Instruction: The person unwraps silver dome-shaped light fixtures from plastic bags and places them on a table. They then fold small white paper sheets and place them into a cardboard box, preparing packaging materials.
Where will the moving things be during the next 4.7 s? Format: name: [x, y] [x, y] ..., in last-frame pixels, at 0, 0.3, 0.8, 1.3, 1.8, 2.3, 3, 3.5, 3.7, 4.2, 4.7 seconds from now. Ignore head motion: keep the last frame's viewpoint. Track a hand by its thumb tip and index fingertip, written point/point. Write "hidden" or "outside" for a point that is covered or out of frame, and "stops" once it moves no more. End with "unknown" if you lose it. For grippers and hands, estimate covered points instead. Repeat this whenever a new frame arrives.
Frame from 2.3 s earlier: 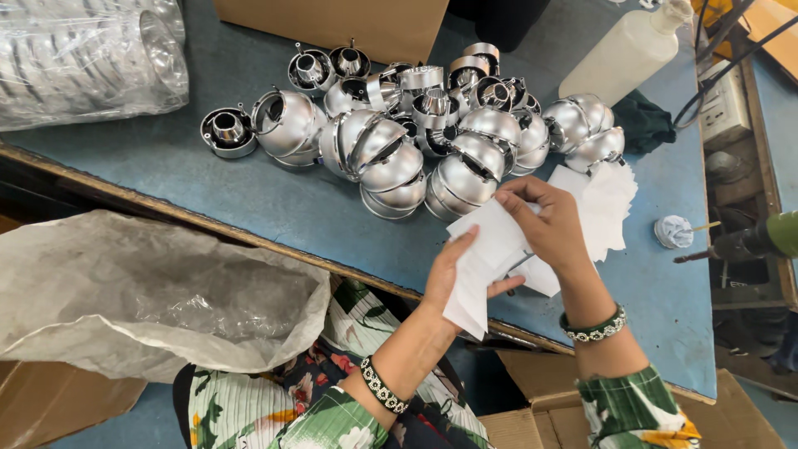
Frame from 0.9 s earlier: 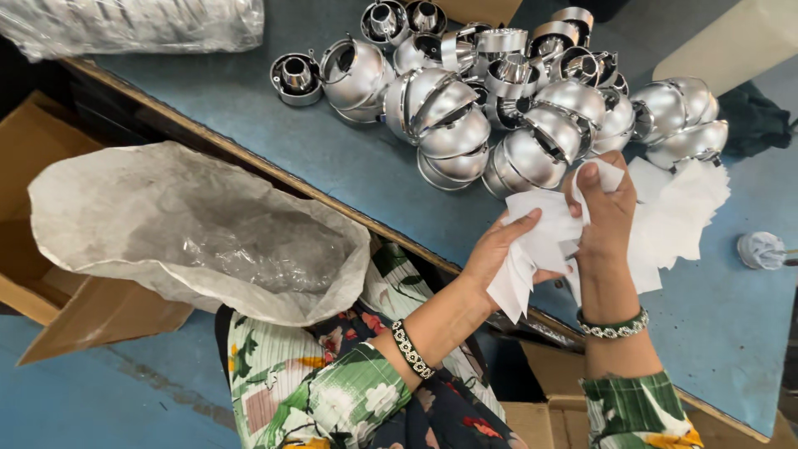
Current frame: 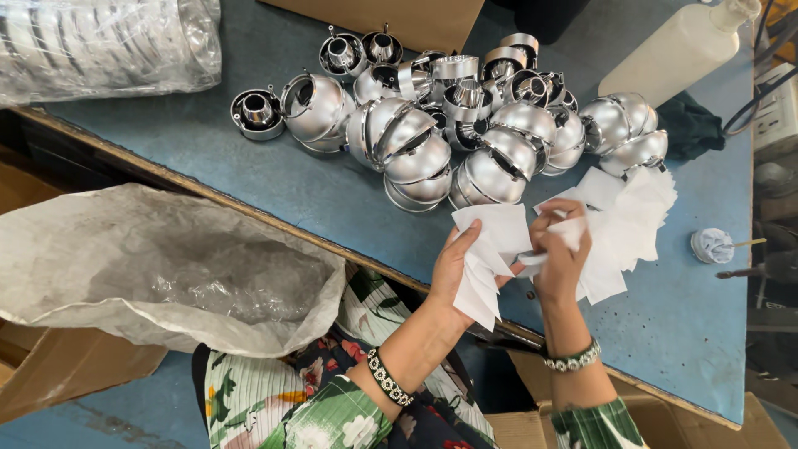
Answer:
stack of white paper sheets: [485, 256] [490, 256] [501, 261] [510, 256] [511, 259] [481, 270] [480, 263] stops
crumpled bunch of white paper: [561, 237] [553, 246] [566, 222] [576, 232] [595, 213] [657, 204] [524, 268] [533, 253] [540, 244] [610, 230] [526, 259]
left hand: [477, 221]/[485, 209] [484, 225]/[493, 212] [496, 231]/[502, 219] [507, 230]/[516, 217] [507, 231]/[512, 228] [477, 223]/[482, 217] [467, 222]/[471, 218] [463, 220]/[468, 219] stops
right hand: [541, 230]/[542, 210] [522, 223]/[533, 238] [537, 205]/[526, 216] [543, 206]/[553, 222] [584, 188]/[573, 203] [616, 194]/[631, 191] [506, 269]/[511, 248] [511, 241]/[515, 237] [520, 230]/[524, 231] [576, 233]/[589, 215] [509, 248]/[514, 237]

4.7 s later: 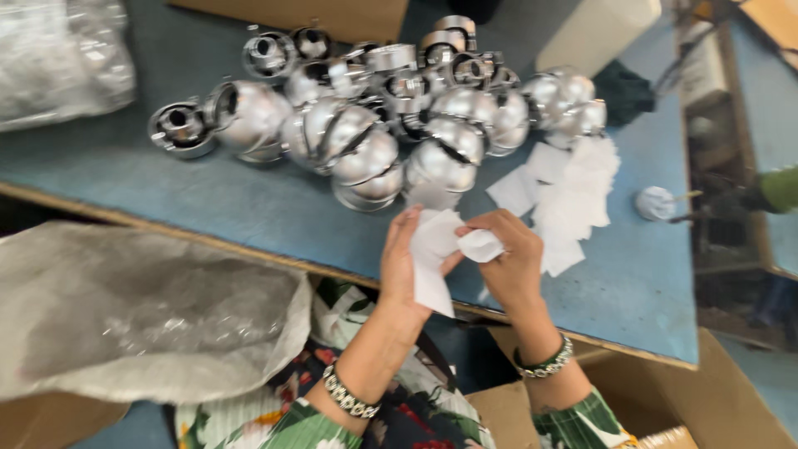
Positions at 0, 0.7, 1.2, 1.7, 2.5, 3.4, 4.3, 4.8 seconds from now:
stack of white paper sheets: [434, 253] [433, 244] [431, 246] [433, 253] [429, 250] [432, 251] [419, 261] [420, 257]
crumpled bunch of white paper: [481, 246] [508, 208] [504, 207] [580, 175] [501, 230] [491, 224] [473, 233] [458, 252]
left hand: [412, 212]/[418, 206] [410, 215]/[417, 205] [410, 212]/[418, 204] [413, 213]/[421, 206] [405, 215]/[415, 208] [410, 219]/[417, 213] [397, 218]/[416, 210] [397, 220]/[409, 208]
right hand: [463, 237]/[467, 224] [479, 210]/[484, 213] [468, 203]/[476, 206] [549, 169]/[551, 171] [466, 228]/[471, 232] [466, 209]/[477, 214] [451, 230]/[459, 222] [453, 254]/[441, 216]

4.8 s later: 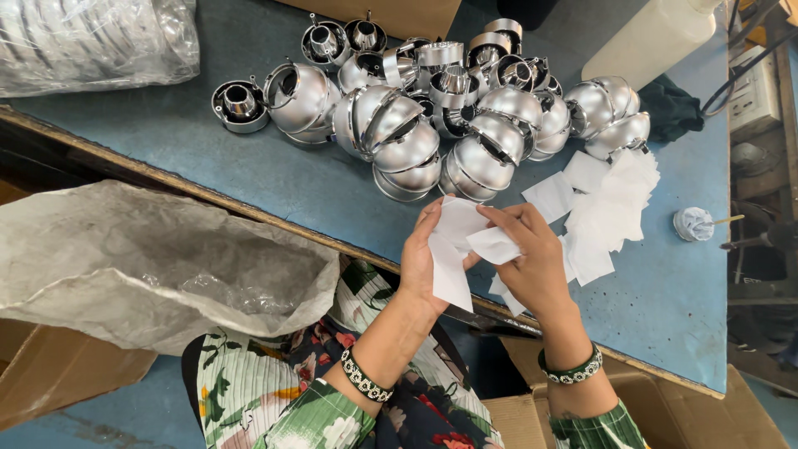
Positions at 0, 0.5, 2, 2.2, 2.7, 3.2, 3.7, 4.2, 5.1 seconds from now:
stack of white paper sheets: [454, 247] [449, 240] [453, 243] [453, 244] [450, 235] [455, 222] [469, 215] [453, 223] [206, 372]
crumpled bunch of white paper: [494, 246] [481, 240] [483, 227] [484, 220] [476, 265] [488, 246] [503, 238] [492, 247] [255, 264]
left hand: [435, 209]/[447, 199] [429, 203]/[442, 189] [430, 200]/[454, 186] [430, 198]/[456, 189] [424, 196]/[457, 189] [427, 199]/[453, 186] [439, 205]/[462, 182] [423, 212]/[437, 188] [155, 371]/[172, 334]
right hand: [487, 247]/[482, 207] [481, 247]/[477, 203] [460, 233]/[474, 205] [461, 234]/[470, 199] [459, 270]/[447, 226] [469, 254]/[460, 220] [482, 250]/[475, 213] [473, 240]/[477, 216] [249, 269]/[258, 231]

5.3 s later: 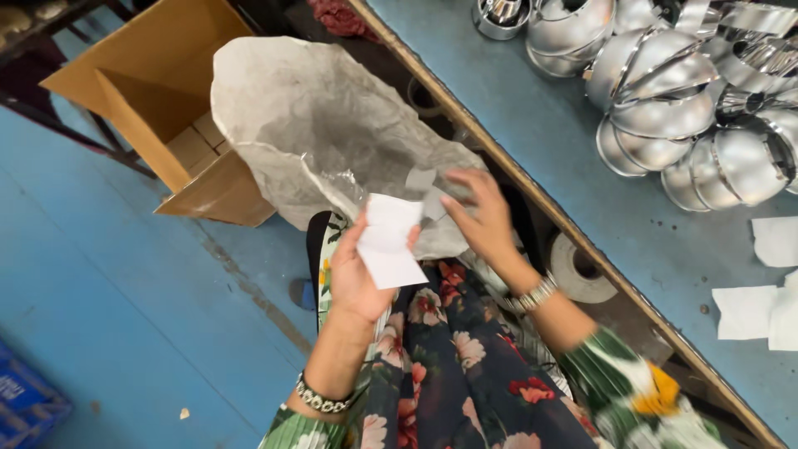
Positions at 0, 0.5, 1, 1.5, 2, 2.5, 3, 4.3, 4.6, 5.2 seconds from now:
stack of white paper sheets: [390, 239] [476, 244] [503, 251] [519, 248] [533, 252] [534, 265] [606, 231] [565, 284] [539, 274] [513, 234]
small clear round lens: hidden hidden hidden [630, 233] [769, 300] [754, 294] stops
white paper square: hidden hidden hidden hidden hidden hidden [527, 273] [561, 219] [406, 155] [384, 172]
left hand: [362, 217]/[377, 195] [452, 213]/[473, 192] [481, 221]/[500, 196] [501, 212]/[524, 198] [524, 210]/[547, 200] [525, 232]/[548, 215] [501, 221]/[528, 213] [501, 235]/[508, 223] [388, 157]/[380, 151] [486, 241]/[490, 226]
right hand: [445, 205]/[451, 179] [478, 270]/[474, 227] [517, 256]/[517, 220] [600, 251]/[616, 227] [769, 308]/outside [571, 246]/[584, 219] [644, 224]/[635, 209] [578, 226]/[566, 227] [555, 221]/[541, 208] [540, 209]/[539, 200]

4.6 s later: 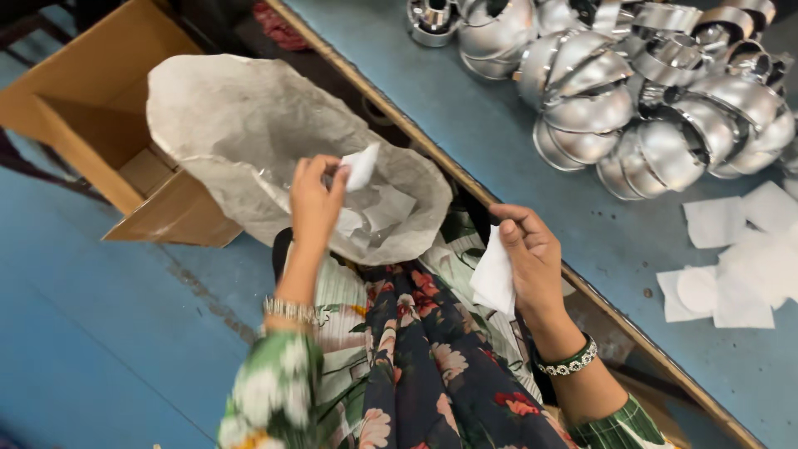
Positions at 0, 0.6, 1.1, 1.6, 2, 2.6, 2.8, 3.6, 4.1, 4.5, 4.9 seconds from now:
stack of white paper sheets: [495, 274] [467, 237] [467, 243] [462, 239] [462, 245] [470, 245] [465, 247] [495, 256] [493, 238] [497, 249] [509, 248]
white paper square: [359, 166] [330, 183] stops
left hand: [346, 169]/[338, 164] [441, 245]/[446, 231] [446, 231]/[458, 225] [450, 229]/[457, 217] [448, 231]/[455, 210] [462, 234]/[463, 213] [466, 235]/[467, 215] [478, 240]/[484, 216] [470, 233]/[470, 211] [473, 235]/[476, 215] [479, 247]/[484, 219]
right hand: [505, 222]/[493, 211] [490, 212]/[490, 203] [506, 272]/[513, 216] [488, 260]/[500, 258] [495, 251]/[507, 251] [493, 244]/[521, 215] [494, 249]/[492, 232] [525, 223]/[535, 224] [511, 238]/[514, 220] [521, 237]/[516, 233] [523, 223]/[538, 219]

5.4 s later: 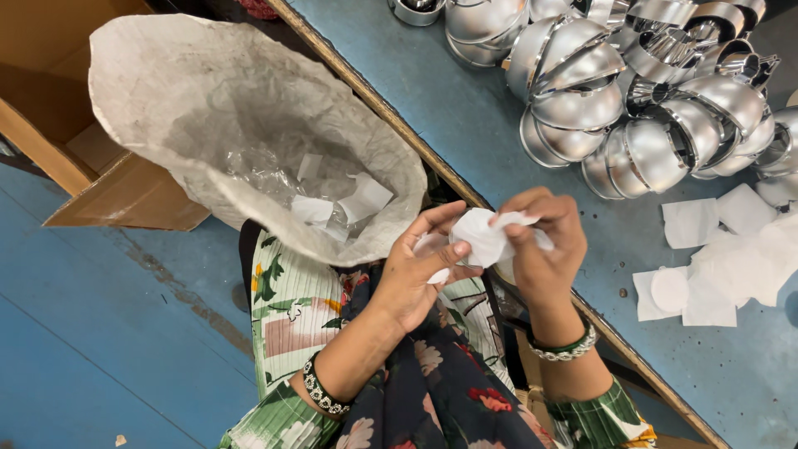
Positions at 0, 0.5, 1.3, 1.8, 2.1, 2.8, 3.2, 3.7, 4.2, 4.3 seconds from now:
stack of white paper sheets: [484, 236] [516, 196] hidden hidden hidden hidden hidden hidden hidden hidden
white paper square: [691, 223] [691, 223] [691, 223] [691, 223] [691, 223] [691, 223] [691, 223] [711, 216] [660, 227] [659, 228]
white paper square: [711, 301] [711, 301] [711, 301] [711, 301] [711, 301] [781, 313] [783, 311] [781, 314] [774, 312] [771, 314]
white paper square: [660, 294] [660, 294] [660, 294] [693, 292] [696, 295] [703, 300] [715, 286] [732, 286] stops
left hand: [464, 247]/[464, 210] [372, 226]/[360, 184] [430, 242]/[431, 213] [654, 306]/[683, 272] [658, 308]/[683, 273] [640, 296]/[674, 290] [643, 299]/[670, 295] [689, 244]/[714, 202] [668, 238]/[682, 189] [668, 236]/[684, 189]
right hand: [514, 217]/[532, 213] [538, 184]/[547, 179] [505, 281]/[514, 259] [751, 321]/[773, 315] [717, 310]/[762, 304] [790, 333]/outside outside outside outside/[797, 332] outside/[795, 332]

